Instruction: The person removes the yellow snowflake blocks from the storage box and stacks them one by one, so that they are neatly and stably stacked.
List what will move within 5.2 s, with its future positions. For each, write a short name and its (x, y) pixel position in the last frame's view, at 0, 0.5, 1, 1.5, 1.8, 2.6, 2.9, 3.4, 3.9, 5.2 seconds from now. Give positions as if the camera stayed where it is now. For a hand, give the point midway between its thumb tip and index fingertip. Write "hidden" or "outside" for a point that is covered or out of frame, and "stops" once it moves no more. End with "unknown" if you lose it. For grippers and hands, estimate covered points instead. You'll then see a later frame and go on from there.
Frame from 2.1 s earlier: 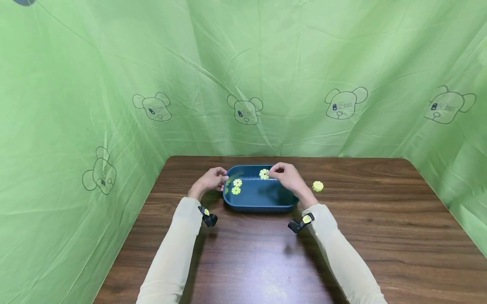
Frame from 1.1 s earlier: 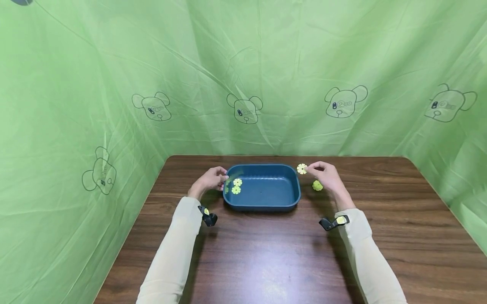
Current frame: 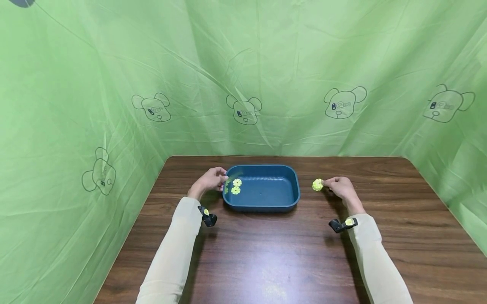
right hand: (324, 184) (324, 185) (327, 180) (319, 172) (306, 170) (271, 173) (259, 180) (245, 186) (238, 191) (238, 194)

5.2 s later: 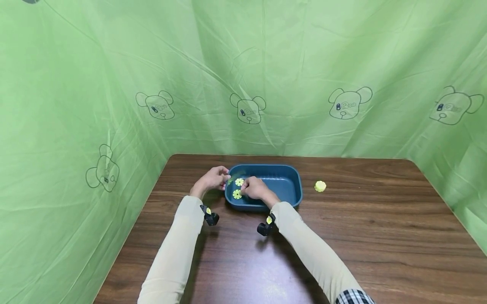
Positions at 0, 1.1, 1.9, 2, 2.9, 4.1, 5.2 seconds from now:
yellow snowflake block: (237, 194) (257, 177) (285, 171) (289, 171) (316, 178) (321, 185) (321, 185)
right hand: (241, 194) (261, 178) (290, 171) (294, 170) (322, 179) (330, 181) (307, 167)

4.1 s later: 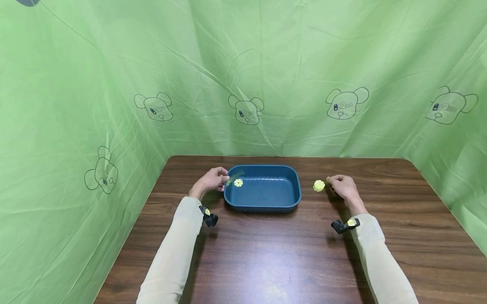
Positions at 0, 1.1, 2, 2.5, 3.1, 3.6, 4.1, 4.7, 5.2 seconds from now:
right hand: (329, 181) (305, 167) (274, 171) (257, 178) (245, 180) (239, 181) (238, 188) (241, 189) (245, 187)

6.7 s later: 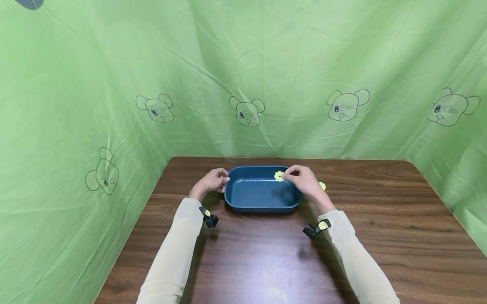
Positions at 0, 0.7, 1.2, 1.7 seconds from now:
yellow snowflake block: (279, 176) (309, 175) (321, 181) (321, 185)
right hand: (283, 176) (314, 175) (327, 182) (327, 185)

